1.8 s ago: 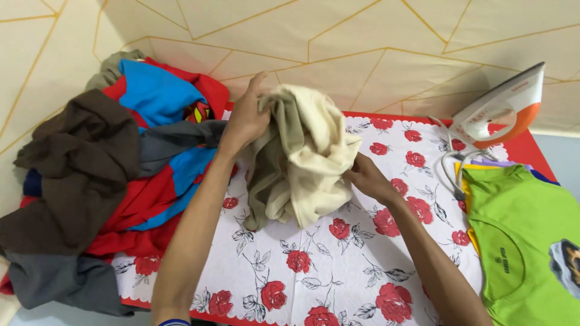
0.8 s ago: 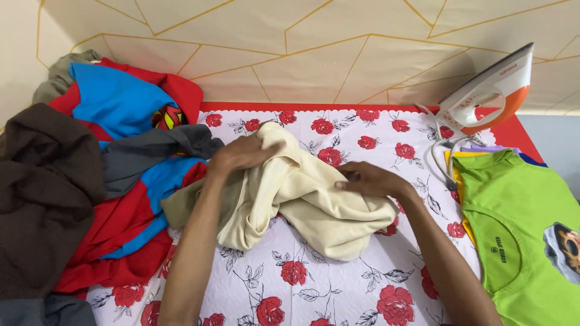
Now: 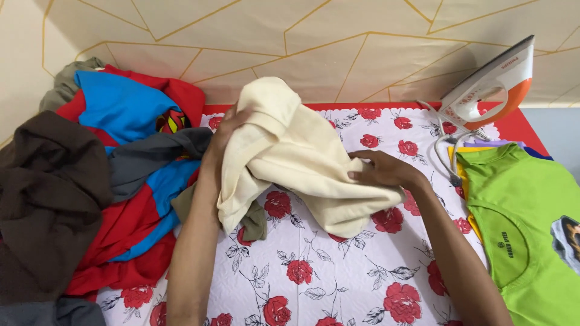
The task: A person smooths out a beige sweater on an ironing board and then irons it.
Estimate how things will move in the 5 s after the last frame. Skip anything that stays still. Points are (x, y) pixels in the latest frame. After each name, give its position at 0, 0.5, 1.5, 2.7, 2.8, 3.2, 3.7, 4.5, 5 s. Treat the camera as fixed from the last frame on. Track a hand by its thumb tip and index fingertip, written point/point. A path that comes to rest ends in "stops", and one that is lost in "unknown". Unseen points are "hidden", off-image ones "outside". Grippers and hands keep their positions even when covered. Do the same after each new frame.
beige sweater with olive sleeves: (292, 163) (302, 181) (309, 175) (309, 143) (310, 151) (305, 146) (324, 182) (301, 191) (318, 181)
left hand: (250, 104)/(248, 90) (241, 123)/(236, 136) (236, 109)/(223, 103) (321, 156)/(327, 147) (319, 143)/(317, 143) (318, 194)/(308, 162) (304, 233)/(306, 219) (220, 166)/(212, 158) (270, 154)/(266, 124)
right hand: (351, 168)/(346, 153) (362, 141)/(340, 151) (381, 148)/(394, 128) (346, 169)/(352, 155) (322, 195)/(334, 164) (376, 141)/(375, 122) (421, 222)/(398, 203) (359, 190)/(355, 179) (311, 273)/(301, 215)

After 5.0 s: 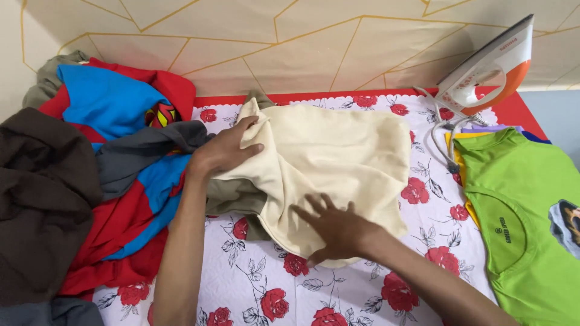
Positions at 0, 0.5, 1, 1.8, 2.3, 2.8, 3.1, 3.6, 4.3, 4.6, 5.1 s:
beige sweater with olive sleeves: (313, 172) (312, 174) (308, 175) (298, 205) (308, 206) (304, 208) (295, 191) (296, 202) (301, 197) (300, 195) (312, 200)
left hand: (262, 146)/(258, 115) (242, 164)/(234, 164) (220, 228)/(220, 221) (208, 149)/(207, 139) (257, 93)/(249, 95) (264, 122)/(273, 112) (221, 91)/(217, 58) (254, 127)/(240, 103) (391, 306)/(402, 287) (362, 261)/(371, 257) (371, 281)/(385, 262)
right hand: (306, 265)/(296, 207) (317, 243)/(293, 218) (324, 240)/(305, 234) (359, 148)/(365, 127) (371, 156)/(382, 124) (373, 159)/(388, 130) (373, 155)/(391, 127) (399, 148)/(413, 124) (405, 124)/(415, 96) (417, 121)/(426, 91) (426, 153)/(426, 125)

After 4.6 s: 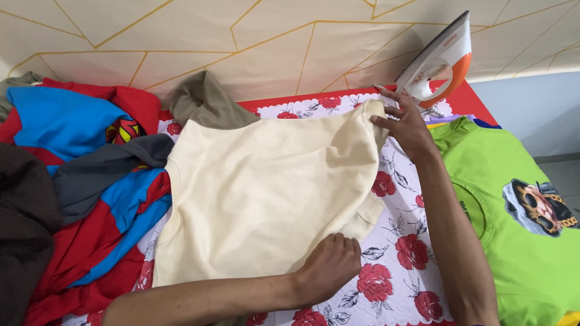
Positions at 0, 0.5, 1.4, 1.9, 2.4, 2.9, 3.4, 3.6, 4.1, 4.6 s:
beige sweater with olive sleeves: (267, 199) (284, 203) (276, 217) (276, 214) (282, 219) (288, 232) (285, 221) (284, 220) (289, 219) (289, 219)
left hand: (335, 259)/(343, 253) (341, 277)/(353, 257) (222, 247)/(209, 215) outside/(252, 320) outside/(250, 325) (240, 224)/(243, 200) (220, 145)/(216, 130) (218, 144)/(216, 130) (217, 144)/(212, 130) (216, 142)/(211, 127)
right hand: (372, 117)/(378, 88) (388, 147)/(386, 120) (358, 222)/(337, 159) (406, 322)/(384, 283) (428, 277)/(403, 269) (372, 179)/(373, 155) (351, 111)/(360, 119) (355, 108)/(368, 116) (378, 91)/(377, 98) (440, 77)/(466, 73)

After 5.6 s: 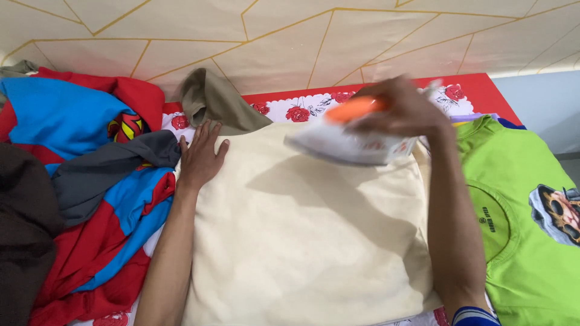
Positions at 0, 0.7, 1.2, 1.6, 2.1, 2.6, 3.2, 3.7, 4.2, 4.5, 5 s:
white and orange iron: (353, 134) (320, 144) (308, 140) (347, 142) (367, 154) (364, 130) (367, 136) (355, 124) (324, 136) (309, 146) (281, 148)
right hand: (366, 112)/(359, 93) (301, 135)/(312, 122) (289, 127)/(301, 116) (327, 138)/(330, 127) (354, 154)/(355, 139) (353, 128)/(352, 114) (353, 130)/(354, 117) (338, 113)/(350, 100) (309, 124)/(320, 113) (294, 149)/(297, 135) (262, 142)/(273, 132)

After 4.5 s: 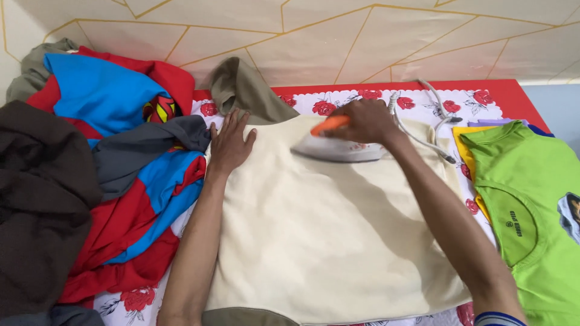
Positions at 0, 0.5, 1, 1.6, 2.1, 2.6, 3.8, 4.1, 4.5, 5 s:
white and orange iron: (338, 140) (310, 140) (305, 143) (408, 122) (400, 119) (409, 112) (401, 117) (404, 148) (410, 130) (420, 147)
left hand: (255, 131)/(249, 115) (244, 123)/(246, 112) (247, 120)/(249, 116) (251, 125)/(250, 116) stops
right hand: (324, 142)/(327, 129) (293, 133)/(303, 124) (288, 138)/(297, 127) (396, 106)/(408, 96) (393, 111)/(396, 96) (426, 148)/(446, 141) (391, 103)/(398, 85) (389, 140)/(388, 127) (398, 116)/(412, 108) (409, 145)/(412, 135)

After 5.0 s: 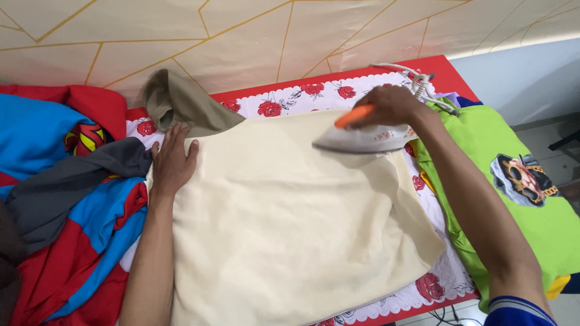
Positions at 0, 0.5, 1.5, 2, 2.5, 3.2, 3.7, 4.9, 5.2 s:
white and orange iron: (364, 132) (330, 166) (264, 154) (231, 160) (212, 153) (215, 145) (211, 157) (275, 133) (297, 137)
left hand: (195, 140)/(190, 130) (195, 142)/(190, 130) (184, 139)/(187, 126) (145, 123)/(153, 114) (132, 120)/(148, 112) (121, 120)/(140, 110) (151, 121)/(160, 112) (185, 144)/(186, 129) (186, 144)/(187, 128)
right hand: (351, 133)/(354, 121) (315, 165)/(318, 149) (236, 145)/(256, 136) (199, 157)/(217, 143) (180, 147)/(203, 134) (179, 135)/(206, 126) (177, 159)/(194, 142) (251, 128)/(262, 116) (276, 133)/(286, 119)

